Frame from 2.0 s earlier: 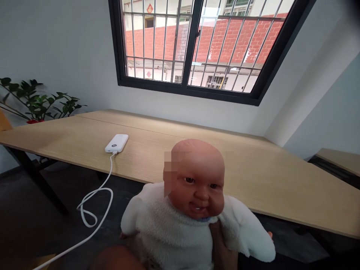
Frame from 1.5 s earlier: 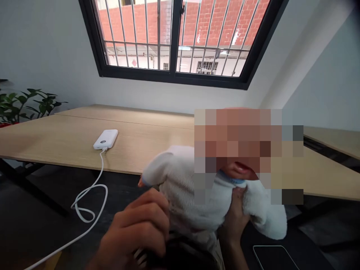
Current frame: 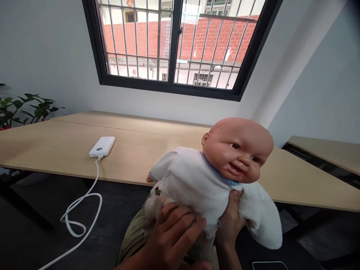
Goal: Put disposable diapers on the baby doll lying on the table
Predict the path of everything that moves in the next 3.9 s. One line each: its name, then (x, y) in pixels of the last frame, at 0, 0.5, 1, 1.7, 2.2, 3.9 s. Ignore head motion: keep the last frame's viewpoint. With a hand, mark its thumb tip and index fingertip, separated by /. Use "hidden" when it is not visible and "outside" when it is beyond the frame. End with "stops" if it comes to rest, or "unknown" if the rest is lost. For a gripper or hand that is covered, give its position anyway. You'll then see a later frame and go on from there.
baby doll in white outfit: (198, 191) (194, 199) (185, 214) (187, 163) hidden (187, 126)
white disposable diaper: (186, 219) (186, 236) (183, 255) (171, 226) (182, 240) (169, 224)
left hand: (212, 269)/(205, 226) (162, 204)/(164, 193) (161, 204)/(154, 181) (176, 158)/(154, 131) unknown
right hand: (234, 187)/(230, 185) (235, 185)/(231, 179) (220, 187)/(216, 179) (223, 142)/(222, 133) (202, 215)/(194, 182) (203, 102)/(202, 100)

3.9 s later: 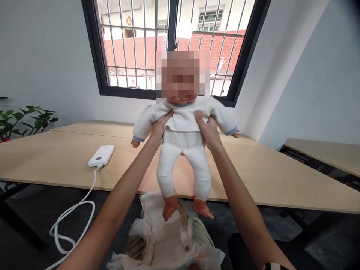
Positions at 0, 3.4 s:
baby doll in white outfit: (183, 133) (178, 148)
left hand: (173, 111)/(173, 109) (172, 145)/(168, 144)

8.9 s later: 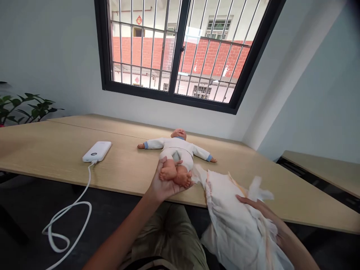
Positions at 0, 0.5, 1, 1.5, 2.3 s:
baby doll in white outfit: (178, 151) (183, 145) (180, 148) stops
white disposable diaper: (236, 224) (198, 196) (174, 180) (174, 175) (170, 173)
left hand: (168, 155)/(182, 161) (185, 110)/(194, 116) (171, 144)/(184, 150) (152, 174)/(178, 182) (133, 169)/(143, 168)

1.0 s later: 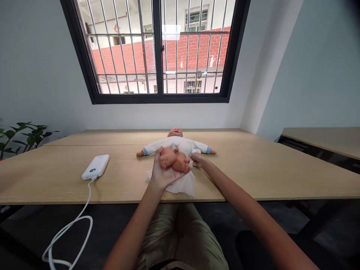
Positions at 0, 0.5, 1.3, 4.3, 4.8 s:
white disposable diaper: (177, 180) (173, 176) (171, 175) (177, 152) (178, 154)
left hand: (164, 146)/(178, 150) (151, 180)/(178, 182) (132, 178)/(143, 175) (168, 142)/(163, 152) (166, 145)/(161, 148)
right hand: (187, 156)/(187, 155) (178, 162)/(173, 168) (186, 176)/(176, 172) unknown

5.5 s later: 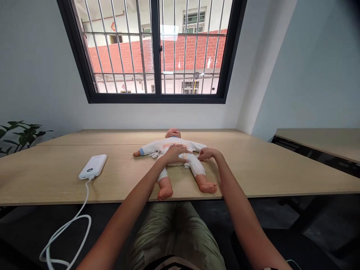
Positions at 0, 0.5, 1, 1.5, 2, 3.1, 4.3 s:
right hand: (194, 155)/(197, 154) (194, 152)/(194, 147) (192, 143)/(193, 139) (193, 141)/(195, 138) (189, 141)/(191, 138) (190, 134)/(186, 138) (196, 135)/(193, 140)

